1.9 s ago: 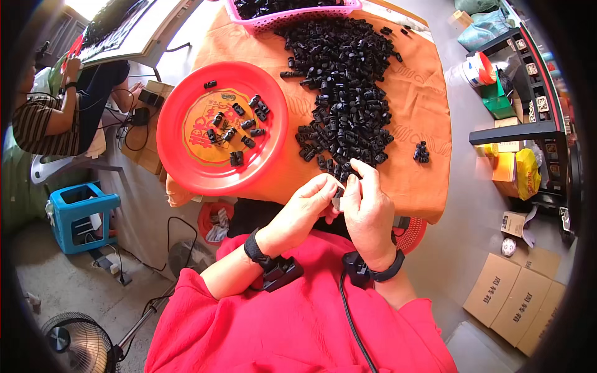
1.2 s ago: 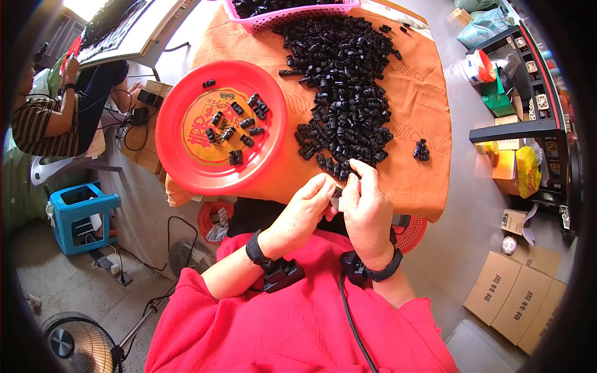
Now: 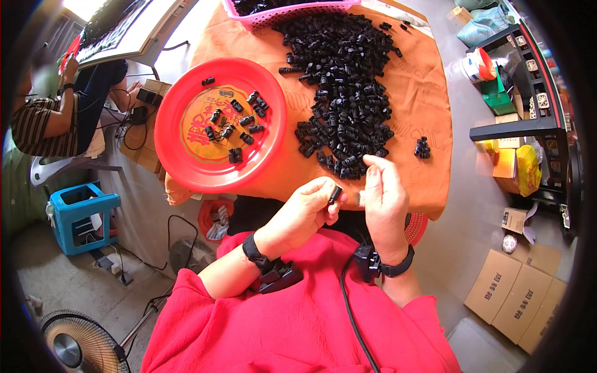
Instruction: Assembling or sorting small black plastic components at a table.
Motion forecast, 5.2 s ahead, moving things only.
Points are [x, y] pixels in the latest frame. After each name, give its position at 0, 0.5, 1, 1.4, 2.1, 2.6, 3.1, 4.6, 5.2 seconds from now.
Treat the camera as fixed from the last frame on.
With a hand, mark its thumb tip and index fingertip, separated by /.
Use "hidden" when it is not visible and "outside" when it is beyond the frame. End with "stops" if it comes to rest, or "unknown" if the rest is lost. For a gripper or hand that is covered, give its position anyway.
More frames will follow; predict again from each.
small metal trimming blade: [360, 199] [341, 219] [341, 233] [346, 249] [341, 238] [334, 212] [335, 209] [353, 197] [355, 208]
small black plastic component: [335, 195] [332, 197] [341, 200] [333, 222] [332, 217] [332, 207] [332, 197] hidden hidden
left hand: [334, 187]/[338, 196] [334, 184]/[335, 195] [336, 190]/[340, 202] [332, 206]/[333, 221] [330, 202]/[334, 218] unknown
right hand: [372, 170]/[366, 161] [341, 192]/[344, 192] [345, 203]/[345, 201] [347, 217]/[343, 216] [345, 207]/[346, 209] [347, 183]/[350, 185] [352, 180]/[354, 179] [361, 171]/[359, 171] [356, 177]/[352, 167]

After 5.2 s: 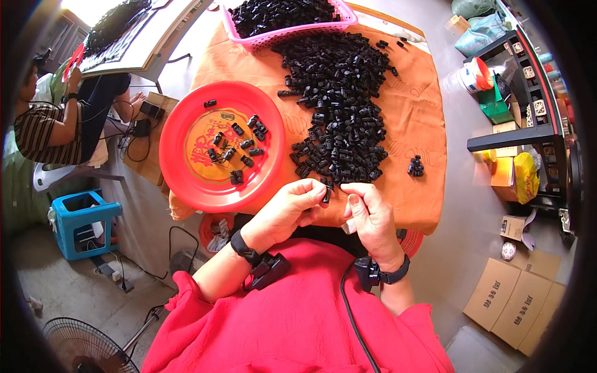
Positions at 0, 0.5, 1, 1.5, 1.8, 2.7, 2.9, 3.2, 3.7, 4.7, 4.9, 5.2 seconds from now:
small metal trimming blade: [349, 228] [339, 239] [341, 243] [341, 242] [340, 241] [340, 244] [339, 244] [338, 246] [337, 245] [331, 219] stops
small black plastic component: [326, 195] [334, 205] [331, 208] [335, 206] [335, 204] [333, 206] stops
left hand: [323, 187]/[324, 195] [328, 197]/[329, 202] [328, 199]/[335, 204] [321, 191]/[330, 201] [321, 195]/[328, 199] [325, 199]/[336, 203] [324, 200]/[333, 206] stops
right hand: [350, 198]/[346, 189] [331, 218]/[338, 191] [339, 216]/[337, 197] [339, 216]/[343, 206] [335, 217]/[343, 209] [334, 218]/[338, 194] [334, 221]/[339, 194] [333, 221]/[337, 196] [332, 220]/[335, 198] [343, 195]/[344, 188] stops

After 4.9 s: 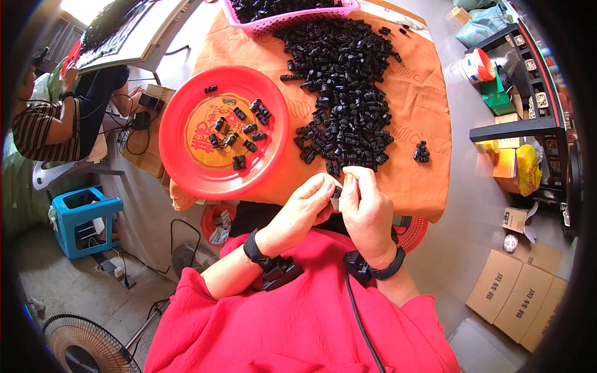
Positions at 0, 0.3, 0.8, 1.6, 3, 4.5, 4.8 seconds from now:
small metal trimming blade: [337, 204] [337, 204] [335, 205] [334, 203] [335, 222] [337, 222] [352, 211]
small black plastic component: [338, 193] [337, 193] [336, 193] [332, 192] [326, 202] [329, 198] [303, 171]
left hand: [331, 182]/[340, 194] [331, 182]/[339, 193] [330, 181]/[335, 194] [327, 183]/[329, 194] [325, 184]/[327, 198] [326, 184]/[332, 196] [297, 160]/[303, 167]
right hand: [348, 178]/[350, 171] [348, 179]/[349, 172] [348, 180]/[349, 174] [347, 182]/[348, 173] [335, 194]/[338, 193] [336, 193]/[337, 192] [355, 182]/[351, 182]

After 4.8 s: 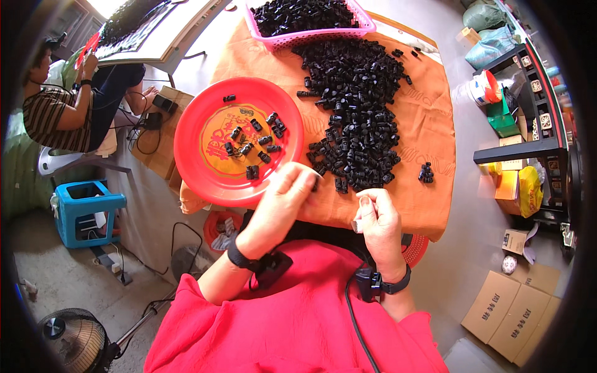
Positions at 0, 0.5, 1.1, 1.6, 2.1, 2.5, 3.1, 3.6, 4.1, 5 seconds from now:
small metal trimming blade: [357, 226] [362, 222] [363, 223] [349, 235] [349, 243] [349, 246] [351, 226] [344, 219] stops
small black plastic component: [315, 185] [219, 148] stops
small black plastic component: [341, 185] [341, 185] [345, 196] [348, 205] [346, 205] [344, 210] stops
left hand: [309, 174]/[314, 181] [283, 153]/[283, 137] [336, 190]/[339, 182] [340, 196]/[346, 197] [337, 194]/[346, 200] [340, 196]/[346, 207] [340, 198]/[348, 209] [339, 198]/[347, 208] stops
right hand: [362, 198]/[358, 198] [368, 195]/[365, 196] [370, 198]/[367, 197] [353, 209]/[354, 202] [350, 218]/[353, 207] [342, 223]/[348, 203] [360, 203]/[359, 191] [356, 199]/[358, 188] [354, 199]/[356, 189] [353, 201]/[353, 193]

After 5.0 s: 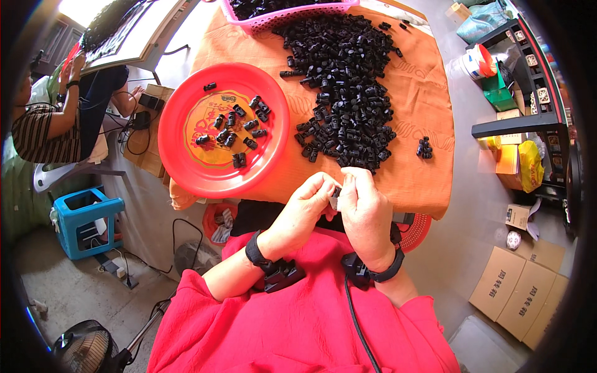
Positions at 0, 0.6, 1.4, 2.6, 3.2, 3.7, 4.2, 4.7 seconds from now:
small metal trimming blade: [335, 202] [334, 201] [336, 206] [333, 188] [343, 192] [333, 194] stops
small black plastic component: [336, 192] [334, 191] [331, 195] [333, 178] [329, 182] stops
left hand: [330, 183]/[338, 192] [327, 183]/[332, 194] [327, 183]/[333, 194] [325, 170]/[330, 182] stops
right hand: [348, 182]/[347, 174] [346, 183]/[346, 173] [353, 183]/[351, 173] [349, 166]/[347, 157] [354, 165]/[350, 157] [347, 167]/[344, 162] stops

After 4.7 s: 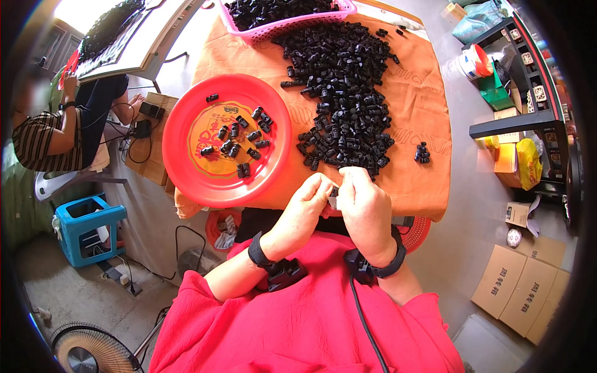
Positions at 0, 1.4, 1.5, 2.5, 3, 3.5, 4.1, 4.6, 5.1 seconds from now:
small metal trimming blade: [334, 202] [335, 206] [335, 206] [332, 204] [344, 210] [338, 220] [338, 220] [367, 202] [366, 204]
small black plastic component: [312, 162] [312, 162] [312, 162] [312, 162] [312, 162] [312, 162] [312, 162] [312, 162] [327, 174]
left hand: [328, 182]/[333, 193] [328, 186]/[333, 198] [328, 187]/[333, 198] [325, 187]/[329, 198] [327, 187]/[332, 198] [327, 187]/[331, 199] [326, 185]/[331, 198] [328, 171]/[339, 181] [335, 170]/[328, 164]
right hand: [348, 180]/[345, 174] [347, 182]/[345, 174] [347, 183]/[345, 175] [345, 183]/[344, 174] [351, 181]/[348, 175] [337, 191]/[338, 192] [339, 191]/[337, 193] [370, 175]/[366, 179] [372, 178]/[369, 183]

